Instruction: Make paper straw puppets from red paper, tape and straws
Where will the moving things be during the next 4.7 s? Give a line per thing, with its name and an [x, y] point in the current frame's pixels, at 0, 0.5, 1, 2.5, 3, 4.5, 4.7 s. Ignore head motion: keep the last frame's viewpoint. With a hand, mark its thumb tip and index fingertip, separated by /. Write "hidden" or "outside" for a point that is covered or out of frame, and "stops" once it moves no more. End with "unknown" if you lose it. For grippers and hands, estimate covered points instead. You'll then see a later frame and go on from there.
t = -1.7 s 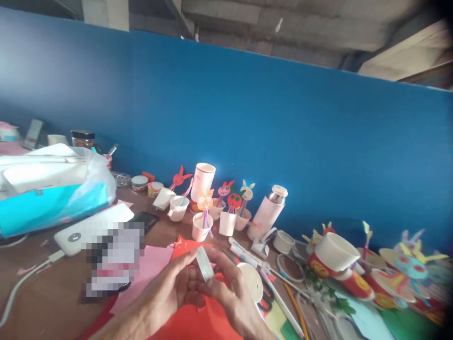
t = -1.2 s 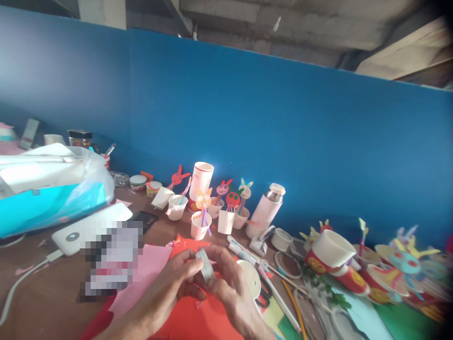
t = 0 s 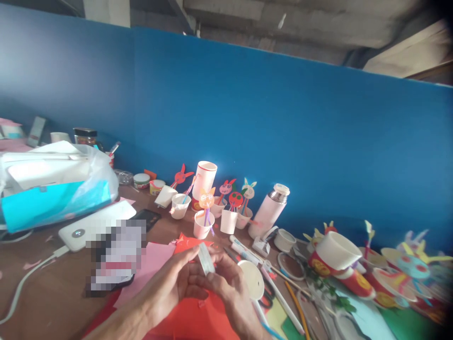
clear tape roll: [206, 260] [211, 262] [206, 255] [203, 257] [199, 263] [195, 271] [194, 271]
left hand: [202, 243]/[217, 258] [206, 252]/[218, 257] [201, 245]/[201, 245] [203, 252]/[203, 243] [196, 243]/[197, 252] [200, 244]/[200, 266] [198, 245]/[199, 266]
right hand: [207, 273]/[208, 269] [209, 271]/[211, 272] [207, 265]/[201, 264] [205, 268]/[197, 267] [200, 273]/[193, 272] [201, 280]/[195, 287] [199, 281]/[194, 289]

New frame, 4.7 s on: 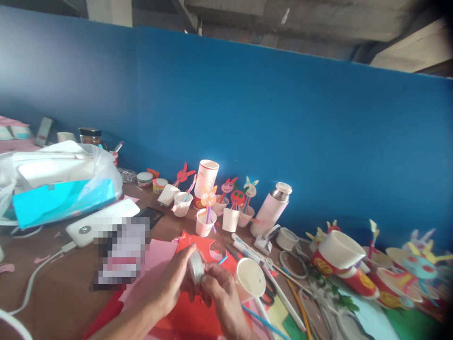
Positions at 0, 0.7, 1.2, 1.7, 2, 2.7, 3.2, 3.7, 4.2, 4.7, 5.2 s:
clear tape roll: [196, 267] [201, 271] [200, 273] [200, 271] [197, 266] [211, 251] [210, 258] [212, 259] [211, 261] [208, 267] [208, 270]
left hand: [200, 242]/[201, 262] [203, 246]/[204, 274] [202, 248]/[203, 274] [200, 246]/[204, 272] [198, 242]/[201, 265] [201, 255]/[203, 257] [209, 261]/[213, 249] [207, 266]/[213, 261] [210, 268]/[212, 262] [204, 265]/[206, 268] [210, 277]/[212, 274]
right hand: [200, 277]/[196, 285] [205, 274]/[202, 284] [205, 276]/[201, 283] [206, 270]/[203, 286] [199, 276]/[189, 284] [208, 265]/[206, 264] [208, 271]/[207, 271] [208, 272]/[211, 286] [209, 273]/[211, 288] [207, 272]/[210, 289] [207, 277]/[209, 289]

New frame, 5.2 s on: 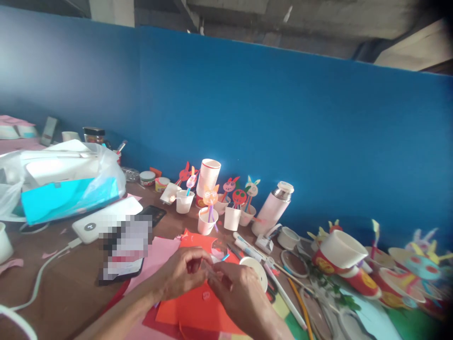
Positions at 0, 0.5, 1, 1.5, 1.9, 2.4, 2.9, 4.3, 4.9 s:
clear tape roll: [210, 267] [212, 266] [218, 255] [220, 254] [218, 256] [219, 255] [217, 256] [214, 256] [219, 253]
left hand: [212, 273]/[214, 271] [204, 276]/[212, 276] [208, 255]/[211, 256] [203, 256]/[205, 268] [198, 258]/[201, 269] [205, 256]/[204, 267] [206, 258]/[200, 270] [196, 251]/[194, 260] [212, 252]/[210, 252]
right hand: [210, 274]/[211, 286] [214, 275]/[211, 283] [216, 263]/[216, 273] [220, 262]/[216, 265] [214, 266]/[214, 270] [214, 264]/[216, 266] [211, 267]/[213, 271] [209, 264]/[211, 265] [214, 258]/[217, 262]

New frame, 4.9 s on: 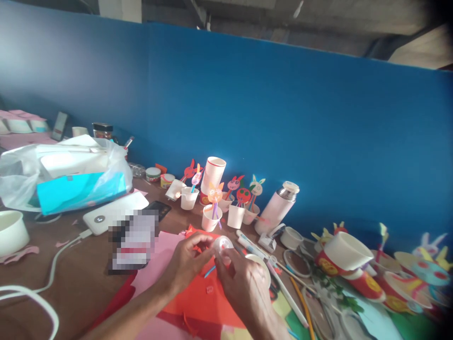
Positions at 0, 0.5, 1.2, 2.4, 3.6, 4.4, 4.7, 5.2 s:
clear tape roll: [224, 249] [221, 253] [236, 238] [234, 246] [228, 256] [211, 235] [209, 232] [212, 238]
left hand: [217, 247]/[214, 248] [213, 245]/[208, 253] [202, 232]/[199, 233] [208, 238]/[203, 246] [213, 260]/[207, 267] [208, 238]/[201, 241] [206, 236]/[202, 240] [210, 238]/[205, 243]
right hand: [219, 254]/[221, 258] [213, 258]/[221, 255] [245, 238]/[237, 244] [242, 244]/[237, 254] [235, 253]/[231, 260] [246, 242]/[240, 238] [251, 260]/[244, 263] [295, 308]/[294, 319]

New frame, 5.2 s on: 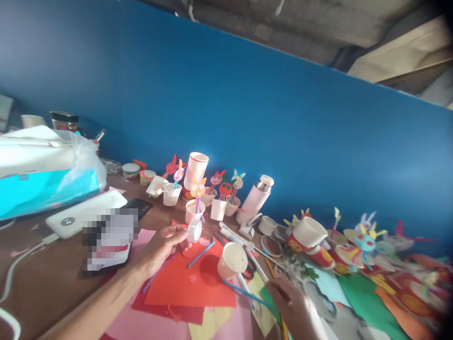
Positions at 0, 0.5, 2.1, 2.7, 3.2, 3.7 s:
clear tape roll: [194, 231] [195, 230] [195, 231] [196, 230] [200, 232] [208, 242]
black-handled scissors: [248, 269] hidden hidden [282, 247] [253, 261] [217, 278]
left hand: [192, 231]/[187, 237] [191, 233]/[190, 237] [189, 232]/[191, 240] [190, 230]/[191, 238] [192, 232]/[193, 244] [202, 247]/[194, 266]
right hand: [267, 284]/[266, 293] [250, 268]/[241, 254] [267, 262]/[257, 247] [275, 254]/[270, 241] unknown

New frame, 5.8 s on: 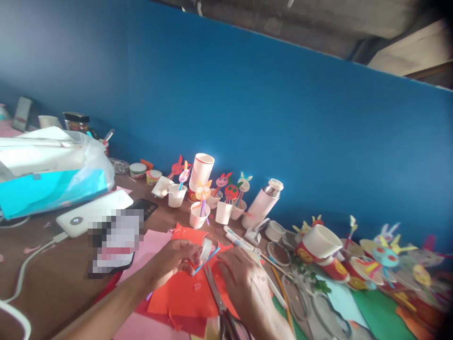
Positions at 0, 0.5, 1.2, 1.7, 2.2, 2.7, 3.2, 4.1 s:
clear tape roll: [206, 250] [207, 248] [227, 240] [231, 247] [231, 247] [231, 247] [231, 247] hidden
left hand: [202, 243]/[199, 258] [201, 247]/[201, 261] [200, 241]/[199, 255] [197, 240]/[197, 251] [199, 240]/[196, 251] [199, 242]/[198, 251] [201, 243]/[195, 259] [202, 253]/[204, 254]
right hand: [228, 261]/[217, 262] [209, 259]/[204, 239] [230, 247]/[225, 231] [233, 234]/[228, 231] [208, 258]/[197, 258] [205, 266]/[191, 260] [205, 265]/[192, 262] [210, 258]/[205, 262]

